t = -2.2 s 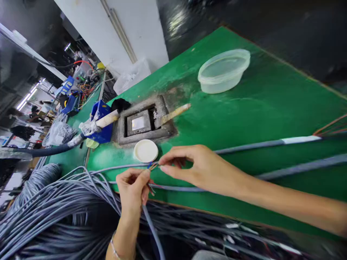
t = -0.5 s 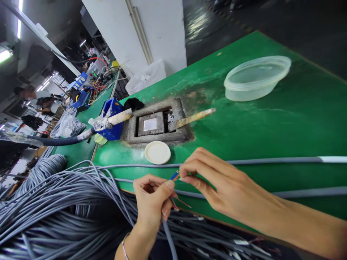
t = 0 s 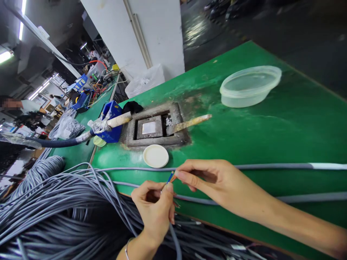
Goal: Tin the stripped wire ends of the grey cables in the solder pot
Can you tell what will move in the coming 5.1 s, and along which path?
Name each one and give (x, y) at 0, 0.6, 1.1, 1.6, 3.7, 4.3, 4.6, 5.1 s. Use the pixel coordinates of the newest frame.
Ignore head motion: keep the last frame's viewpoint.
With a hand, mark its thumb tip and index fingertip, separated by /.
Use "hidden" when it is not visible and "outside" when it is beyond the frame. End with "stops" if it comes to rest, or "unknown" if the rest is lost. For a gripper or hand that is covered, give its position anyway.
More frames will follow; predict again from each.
grey cable with stripped wire ends: (175, 238) (167, 233) (167, 233) (147, 208) (148, 175) (171, 213) (177, 216) (173, 218)
left hand: (170, 183)/(169, 194) (167, 177)/(165, 190) (170, 177)/(166, 192) (156, 158)/(149, 165) (164, 131)/(153, 143) (168, 163)/(163, 170) (166, 169)/(167, 168) (177, 184)/(170, 173)
right hand: (171, 174)/(176, 184) (173, 164)/(172, 171) (174, 163)/(177, 175) (180, 158)/(178, 167) unknown

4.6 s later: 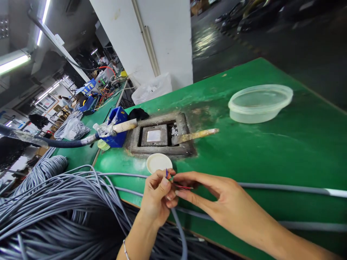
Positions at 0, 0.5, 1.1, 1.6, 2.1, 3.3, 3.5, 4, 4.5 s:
grey cable with stripped wire ends: (180, 228) (175, 230) (179, 236) (176, 205) (172, 213) (169, 235) (166, 237) (166, 235) (168, 229)
left hand: (171, 179)/(171, 179) (181, 196)/(174, 184) (176, 209)/(188, 225) (181, 200)/(180, 190) (177, 201)/(179, 213) (171, 191)/(171, 203) (171, 193)/(171, 204) (168, 189)/(163, 203) (167, 186)/(167, 197)
right hand: (172, 185)/(168, 182) (181, 177)/(180, 185) (174, 186)/(170, 185) (171, 186)/(175, 197) (173, 190)/(179, 201) (182, 172)/(180, 179) (179, 186)/(173, 192) (171, 182)/(176, 191) (168, 182)/(174, 192)

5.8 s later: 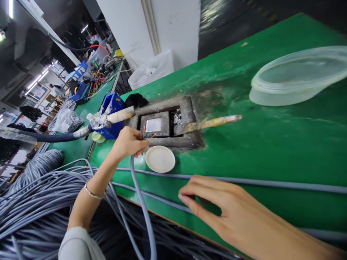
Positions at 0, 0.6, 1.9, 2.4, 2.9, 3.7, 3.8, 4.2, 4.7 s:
grey cable with stripped wire ends: (144, 209) (171, 178) hidden hidden hidden hidden hidden hidden hidden
grey cable with stripped wire ends: (173, 204) (173, 204) (173, 204) hidden outside outside outside outside outside
left hand: (148, 144)/(144, 149) (154, 121)/(156, 124) unknown
right hand: (183, 187)/(179, 202) (187, 189)/(181, 205) (245, 202)/(240, 211) unknown

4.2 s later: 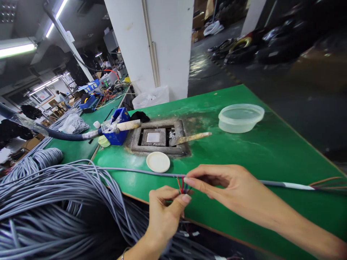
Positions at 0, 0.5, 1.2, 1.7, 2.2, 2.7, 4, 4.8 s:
grey cable with stripped wire ends: (169, 246) (161, 220) (158, 214) (164, 209) (168, 211) (165, 208) (162, 176) (163, 174)
left hand: (194, 191)/(187, 213) (162, 171)/(159, 177) (155, 160)/(152, 164) (176, 167)/(170, 173) (187, 175)/(175, 179) (172, 167)/(165, 169) (158, 131)/(157, 131) (159, 132)/(158, 133)
right hand: (182, 180)/(184, 186) (179, 174)/(180, 183) (177, 179)/(178, 191) (183, 163)/(180, 169) (192, 158)/(188, 167) (190, 167)/(182, 172) (176, 186)/(160, 181) (186, 191)/(161, 182)

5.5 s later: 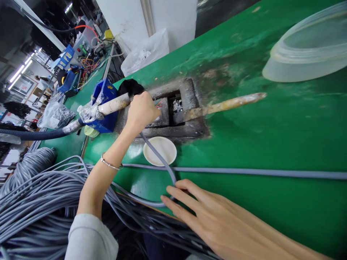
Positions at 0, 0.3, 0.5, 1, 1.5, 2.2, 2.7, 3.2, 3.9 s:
grey cable with stripped wire ends: (171, 173) (171, 173) (170, 174) (165, 184) (166, 180) (167, 186) outside outside outside
left hand: (152, 113)/(150, 109) (151, 114)/(150, 110) (150, 114)/(150, 112) (152, 138)/(145, 138) (148, 116)/(141, 120) (154, 110)/(145, 119) (191, 169)/(164, 176) (208, 204)/(186, 193) (219, 212)/(202, 208)
right hand: (191, 204)/(164, 200) (195, 205)/(164, 200) (193, 206)/(163, 201) (195, 219)/(163, 212) (190, 220)/(161, 210) (191, 228)/(166, 223) (234, 229)/(225, 245) (228, 212)/(211, 217) unknown

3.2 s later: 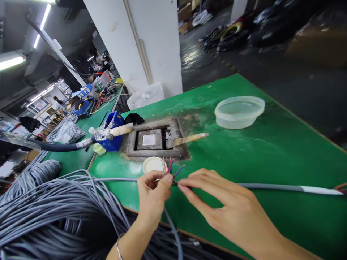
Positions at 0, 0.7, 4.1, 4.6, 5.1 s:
grey cable with stripped wire ends: (175, 231) (174, 236) (162, 246) (172, 241) (173, 244)
left hand: (175, 173)/(171, 182) (184, 184)/(181, 193) (175, 193)/(176, 201) (167, 187)/(171, 198) (171, 190)/(171, 200)
right hand: (185, 181)/(180, 187) (180, 181)/(177, 183) (178, 186)/(182, 188) (171, 187)/(177, 198) (173, 191)/(173, 195)

